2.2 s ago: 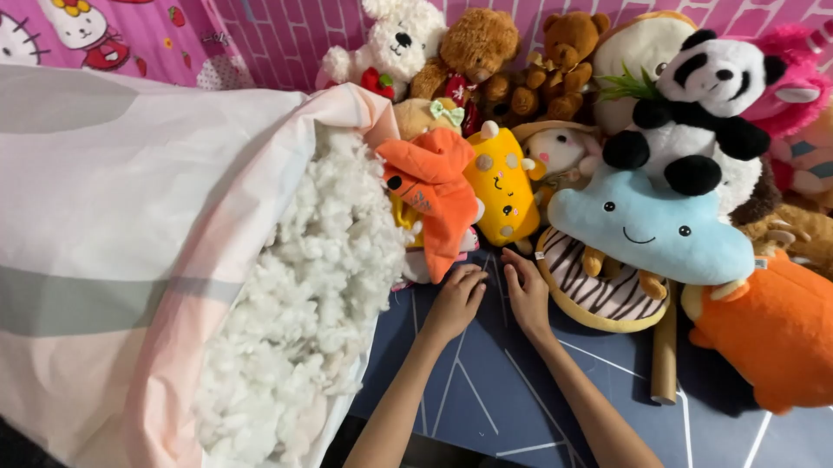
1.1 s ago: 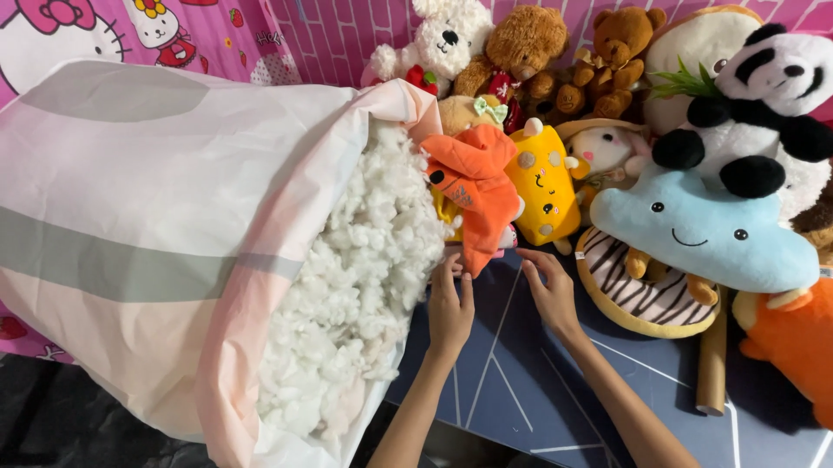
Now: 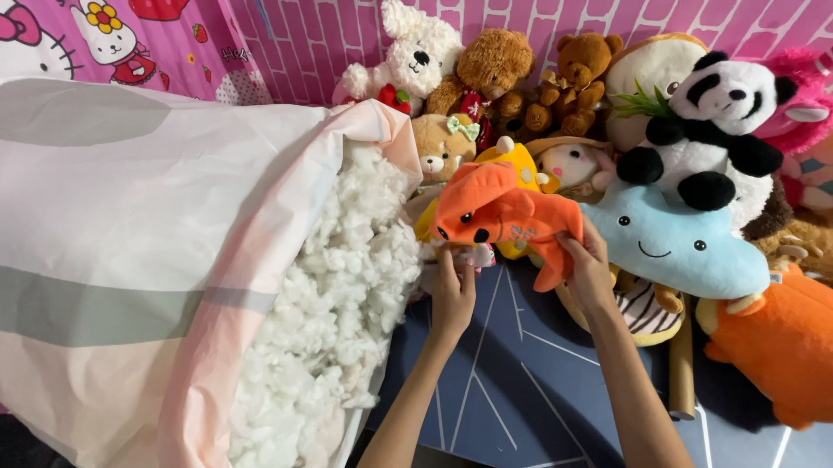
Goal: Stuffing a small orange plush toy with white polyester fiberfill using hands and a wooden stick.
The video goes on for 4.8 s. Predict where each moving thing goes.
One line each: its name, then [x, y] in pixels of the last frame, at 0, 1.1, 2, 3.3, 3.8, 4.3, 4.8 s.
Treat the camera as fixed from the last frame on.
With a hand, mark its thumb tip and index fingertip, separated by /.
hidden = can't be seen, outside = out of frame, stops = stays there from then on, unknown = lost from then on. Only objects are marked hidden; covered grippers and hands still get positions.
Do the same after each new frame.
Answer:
small orange plush toy shell: [508, 218] [565, 238] [533, 253] [528, 290] [526, 299] [524, 305] [526, 308]
left hand: [474, 259]/[452, 234] [517, 264]/[500, 218] [489, 258]/[479, 254] [507, 266]/[510, 255] [512, 261]/[510, 256] [506, 264]/[507, 264] [507, 274]/[502, 266]
right hand: [563, 231]/[556, 207] [617, 226]/[606, 207] [582, 225]/[599, 197] [554, 266]/[548, 250] [528, 276]/[531, 262] [516, 295]/[529, 271] [523, 255]/[542, 281]

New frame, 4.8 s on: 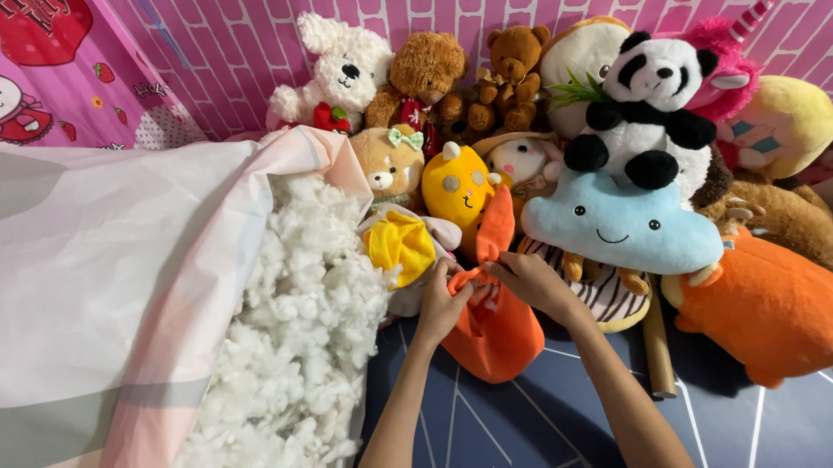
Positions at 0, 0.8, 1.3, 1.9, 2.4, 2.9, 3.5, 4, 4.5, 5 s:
small orange plush toy shell: [493, 316] [492, 316] [491, 312] [490, 302] [492, 327] [489, 337] [488, 330] [488, 334] stops
left hand: [470, 282]/[464, 275] [480, 280]/[468, 249] [467, 275]/[459, 248] [483, 281]/[470, 257] [485, 306]/[470, 276] [495, 316]/[503, 300] [472, 299]/[483, 275] [490, 287]/[480, 276] [476, 276]/[476, 287] [473, 301]/[486, 306]
right hand: [482, 261]/[506, 284] [490, 289]/[482, 263] [514, 288]/[491, 258] [509, 277]/[488, 245] [508, 301]/[494, 266] [505, 302]/[501, 273] [505, 289]/[482, 285] [502, 296]/[500, 278] [491, 302]/[482, 285] [506, 293]/[494, 273]

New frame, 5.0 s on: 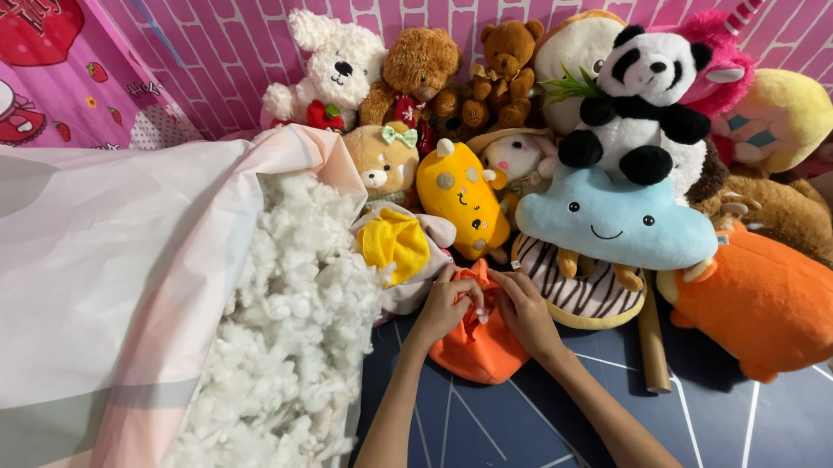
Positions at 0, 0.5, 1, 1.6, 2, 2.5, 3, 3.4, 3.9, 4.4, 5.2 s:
left hand: [467, 298]/[480, 303] [479, 309]/[476, 289] [472, 296]/[470, 299] [469, 302]/[475, 288] [471, 306]/[476, 285] [471, 300]/[475, 298] [455, 282]/[471, 273] [443, 271]/[457, 256] [386, 343]/[392, 320] [366, 371]/[323, 361] [357, 414]/[300, 360]
right hand: [499, 290]/[487, 270] [502, 292]/[480, 267] [502, 294]/[483, 271] [484, 296]/[485, 269] [494, 292]/[483, 266] [490, 300]/[484, 269] [513, 283]/[502, 256] [513, 286]/[498, 267] [509, 293]/[494, 274] [510, 288]/[498, 268] [374, 290]/[351, 282]

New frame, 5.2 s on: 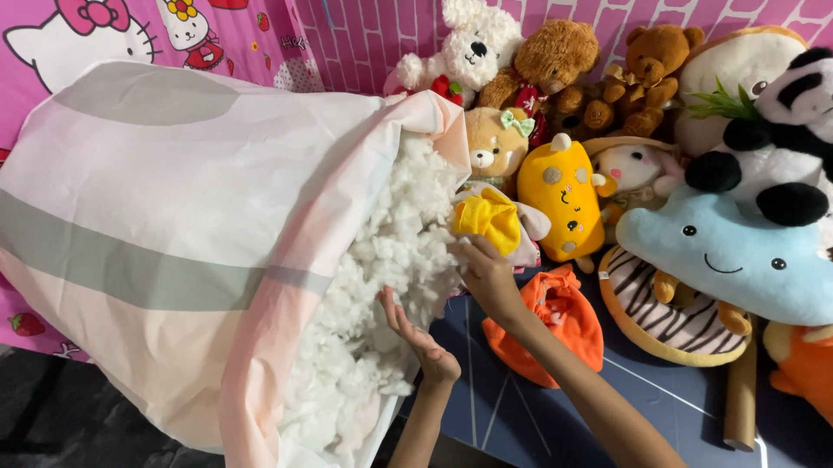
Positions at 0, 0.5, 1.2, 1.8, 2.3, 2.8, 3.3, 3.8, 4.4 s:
tuft of white fiberfill: hidden [518, 256] [516, 251] [514, 246] [561, 302] stops
left hand: [437, 362]/[395, 301] [445, 365]/[409, 304] [432, 360]/[394, 299] [458, 363]/[425, 304] [537, 308]/[561, 263] [534, 303]/[536, 280] [546, 295]/[554, 276] [543, 288]/[539, 275] [557, 301]/[554, 279]
right hand: [465, 262]/[447, 248] [513, 262]/[503, 239] [433, 267]/[419, 243] [502, 247]/[498, 236] [562, 302]/[549, 285] [553, 312]/[554, 288] [564, 305]/[557, 296] [581, 308]/[578, 291] [573, 306]/[572, 295]

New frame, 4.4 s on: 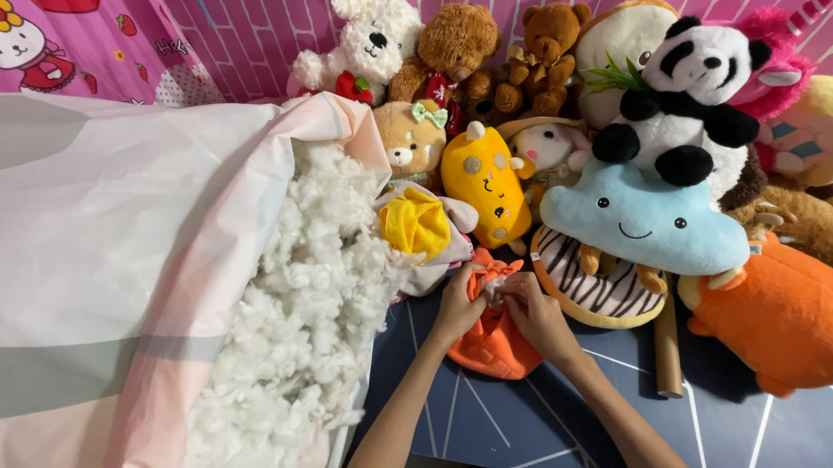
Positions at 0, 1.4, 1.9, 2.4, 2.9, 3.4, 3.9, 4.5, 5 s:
left hand: [492, 292]/[487, 271] [489, 301]/[490, 275] [485, 292]/[483, 271] [481, 288]/[476, 275] [483, 285]/[479, 270] [490, 283]/[483, 275] [491, 285]/[486, 266] [368, 340]/[360, 305] [352, 359]/[322, 299]
right hand: [507, 295]/[505, 284] [505, 290]/[508, 274] [495, 288]/[496, 270] [484, 303]/[488, 272] [482, 297]/[487, 268] [498, 285]/[503, 267] [501, 280]/[500, 256] [408, 304]/[400, 255] [354, 265]/[349, 255]

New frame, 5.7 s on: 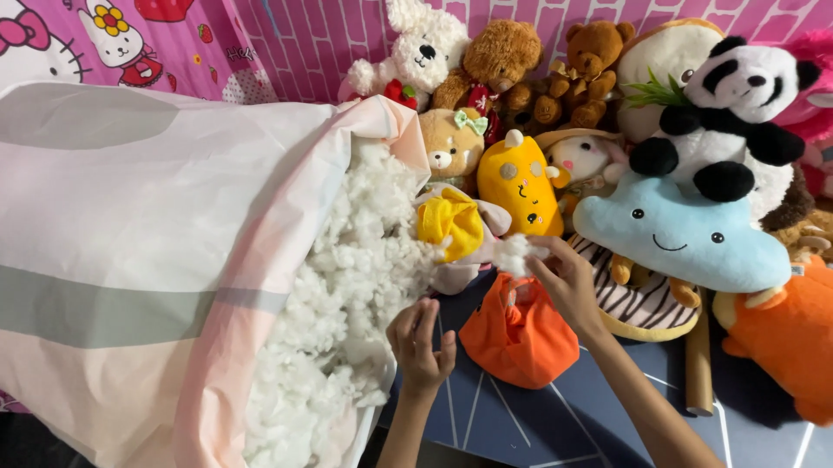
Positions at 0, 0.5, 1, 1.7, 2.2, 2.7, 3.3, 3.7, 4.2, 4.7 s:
small orange plush toy shell: [518, 334] [521, 335] [518, 329] [530, 327] [540, 341] [532, 339] [537, 340] [539, 339] [536, 338] [544, 341]
tuft of white fiberfill: [517, 255] [528, 298] [526, 293] [526, 298] [543, 304] hidden hidden hidden hidden hidden
left hand: [451, 334]/[435, 302] [510, 303]/[515, 275] [517, 295]/[518, 271] [511, 292]/[515, 278] [547, 307]/[543, 282] [522, 295]/[514, 289] [519, 299]/[519, 289] [543, 314]/[539, 291] [521, 299]/[524, 288] [539, 307]/[535, 287]
right hand: [528, 259]/[526, 244] [526, 309]/[528, 307] [531, 294]/[533, 291] [532, 297]/[540, 262] [555, 302]/[559, 281] [522, 323]/[526, 285] [530, 311]/[540, 287] [556, 306]/[552, 278] [539, 308]/[534, 282] [548, 308]/[544, 281]

